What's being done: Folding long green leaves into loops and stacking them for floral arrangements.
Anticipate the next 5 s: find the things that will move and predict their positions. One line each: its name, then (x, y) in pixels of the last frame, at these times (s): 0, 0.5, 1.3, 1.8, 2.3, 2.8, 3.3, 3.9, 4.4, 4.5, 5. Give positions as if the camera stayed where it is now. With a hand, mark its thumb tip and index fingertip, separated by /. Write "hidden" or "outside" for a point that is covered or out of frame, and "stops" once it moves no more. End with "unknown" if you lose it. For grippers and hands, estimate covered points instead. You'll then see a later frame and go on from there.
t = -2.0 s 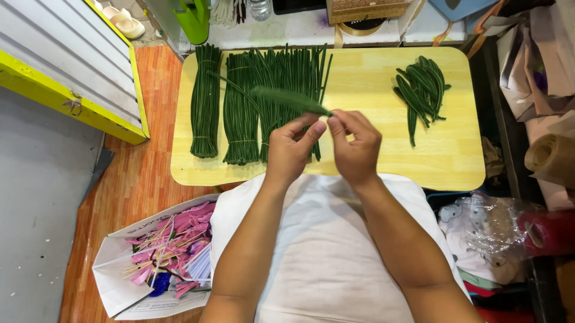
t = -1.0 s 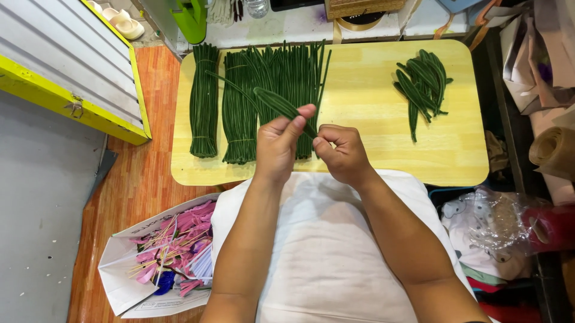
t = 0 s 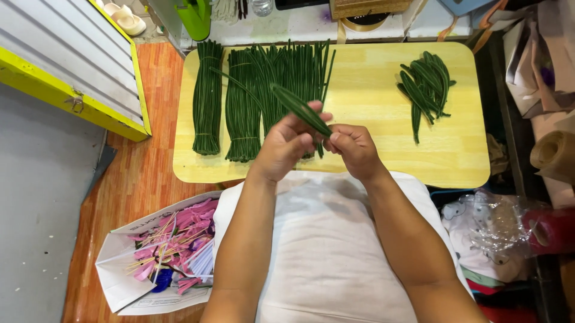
folded green pipe-cleaner leaf: (301, 109) (294, 110) (295, 108) (296, 106) (291, 120) (307, 120) (306, 124) (323, 97) (413, 97) (403, 93) (403, 93)
left hand: (314, 138)/(318, 102) (304, 124)/(307, 107) (302, 116)/(295, 101) (326, 127)/(325, 112) (298, 113)/(299, 107) (272, 117)/(273, 93) (278, 120)/(278, 109) (286, 116)/(264, 81) (297, 124)/(291, 112) (298, 128)/(291, 116) (293, 143)/(300, 124)
right hand: (331, 135)/(334, 151) (324, 136)/(330, 150) (322, 135)/(329, 150) (321, 131)/(326, 150) (319, 139)/(328, 155) (338, 134)/(348, 148) (338, 135)/(350, 149) (346, 121)/(343, 131) (404, 112)/(430, 99) (371, 115)/(387, 105) (308, 133)/(307, 130)

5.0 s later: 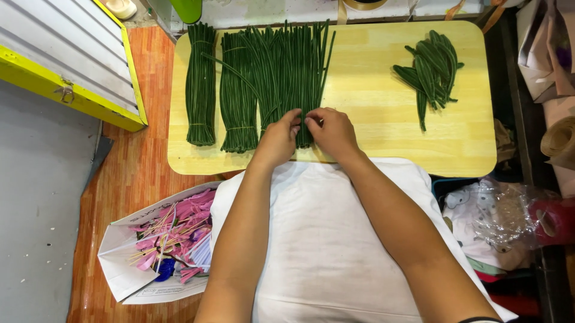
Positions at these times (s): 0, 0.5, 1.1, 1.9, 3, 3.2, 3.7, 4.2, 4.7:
pair of green pipe-cleaner stems: hidden (303, 95) (271, 119) (297, 130) (315, 129) (314, 127) (286, 116) (282, 115) (276, 119)
left hand: (292, 131)/(299, 111) (296, 131)/(294, 109) (249, 92)/(257, 78) (283, 95)/(296, 89) (319, 112)/(332, 117) (313, 108)/(326, 114) (266, 98)/(277, 97) (260, 99)/(271, 96) (237, 98)/(244, 89)
right hand: (308, 120)/(307, 117) (305, 124)/(306, 124) (308, 163)/(305, 151) (329, 132)/(325, 130) (316, 123)/(321, 123) (313, 125)/(312, 126) (324, 122)/(312, 128) (316, 132)/(312, 124) (294, 168)/(295, 112)

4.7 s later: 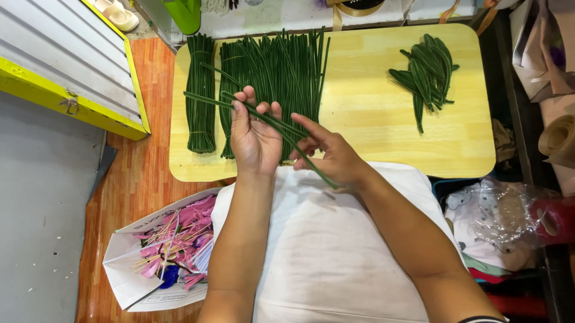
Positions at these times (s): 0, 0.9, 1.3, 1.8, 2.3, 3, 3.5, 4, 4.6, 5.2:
pair of green pipe-cleaner stems: (274, 124) (309, 118) (325, 115) (351, 114) (343, 130) (309, 117) (301, 114) (311, 121) (274, 116) (324, 131)
left hand: (236, 104)/(242, 95) (254, 105)/(254, 96) (267, 109)/(267, 101) (309, 126)/(306, 112) (318, 138)/(327, 137) (299, 123)/(296, 119) (286, 110)/(287, 97) (307, 122)/(310, 103) (234, 103)/(237, 99) (288, 113)/(287, 109)
right hand: (293, 171)/(292, 117) (324, 134)/(331, 106) (338, 121)/(339, 108) (352, 113)/(357, 107) (326, 133)/(331, 130) (329, 127)/(330, 147) (331, 130)/(336, 118) (327, 129)/(329, 128) (349, 123)/(353, 115) (411, 93)/(402, 85)

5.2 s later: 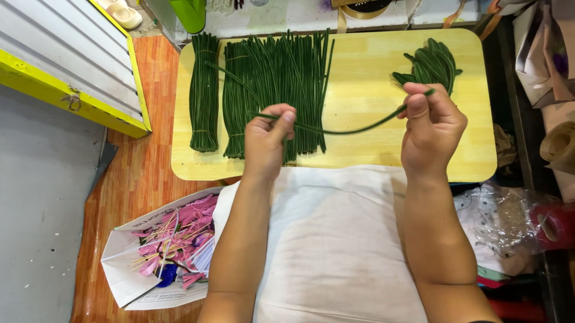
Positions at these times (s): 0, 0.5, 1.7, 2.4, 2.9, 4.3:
pair of green pipe-cleaner stems: (328, 131) (331, 135) (329, 144) (372, 136) (383, 138) (383, 137)
left hand: (292, 112)/(292, 108) (340, 140)/(339, 137) (337, 151)/(342, 147) (352, 150)/(355, 138) (350, 149)/(354, 148) (348, 152)/(336, 159)
right hand: (417, 94)/(408, 87) (325, 135)/(325, 125) (317, 139)/(316, 135) (428, 93)/(417, 91) (460, 98)/(448, 95) (468, 106)/(461, 113)

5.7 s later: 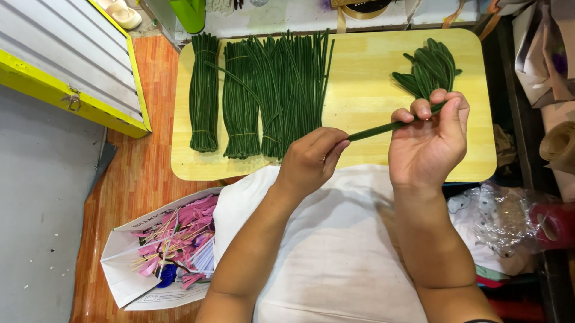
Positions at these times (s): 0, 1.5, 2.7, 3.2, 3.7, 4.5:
pair of green pipe-cleaner stems: (373, 132) (341, 168) (306, 154) (319, 132) (338, 157) (325, 154)
left hand: (346, 140)/(349, 140) (341, 176)/(346, 160) (335, 144)/(337, 143) (329, 148)/(329, 150) (333, 162)/(343, 156) (325, 150)/(323, 157)
right hand: (456, 98)/(450, 100) (356, 159)/(356, 163) (343, 148)/(345, 159) (337, 146)/(350, 158) (352, 157)/(370, 162) (342, 155)/(357, 165)

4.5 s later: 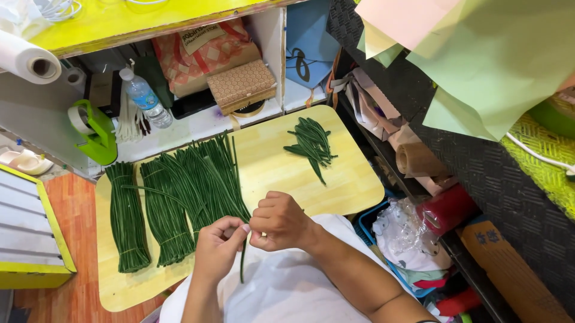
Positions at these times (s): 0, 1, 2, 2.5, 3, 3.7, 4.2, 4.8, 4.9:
pair of green pipe-cleaner stems: (244, 230) (255, 225) (248, 218) (249, 219) (254, 230) (250, 227) (259, 236) (236, 219) (235, 217)
left hand: (246, 226)/(247, 233) (249, 226)/(254, 226) (238, 216)/(240, 219) (238, 209)/(237, 207) (236, 213)/(239, 216) (229, 210)/(231, 211) (238, 223)/(237, 218) (203, 211)/(204, 208) (201, 210)/(202, 208)
right hand: (257, 226)/(270, 229) (268, 227)/(271, 236) (248, 206)/(244, 209) (247, 209)/(244, 209) (244, 217)/(238, 215) (241, 217)/(236, 215) (246, 222)/(241, 229) (258, 221)/(253, 222) (256, 215)/(253, 218)

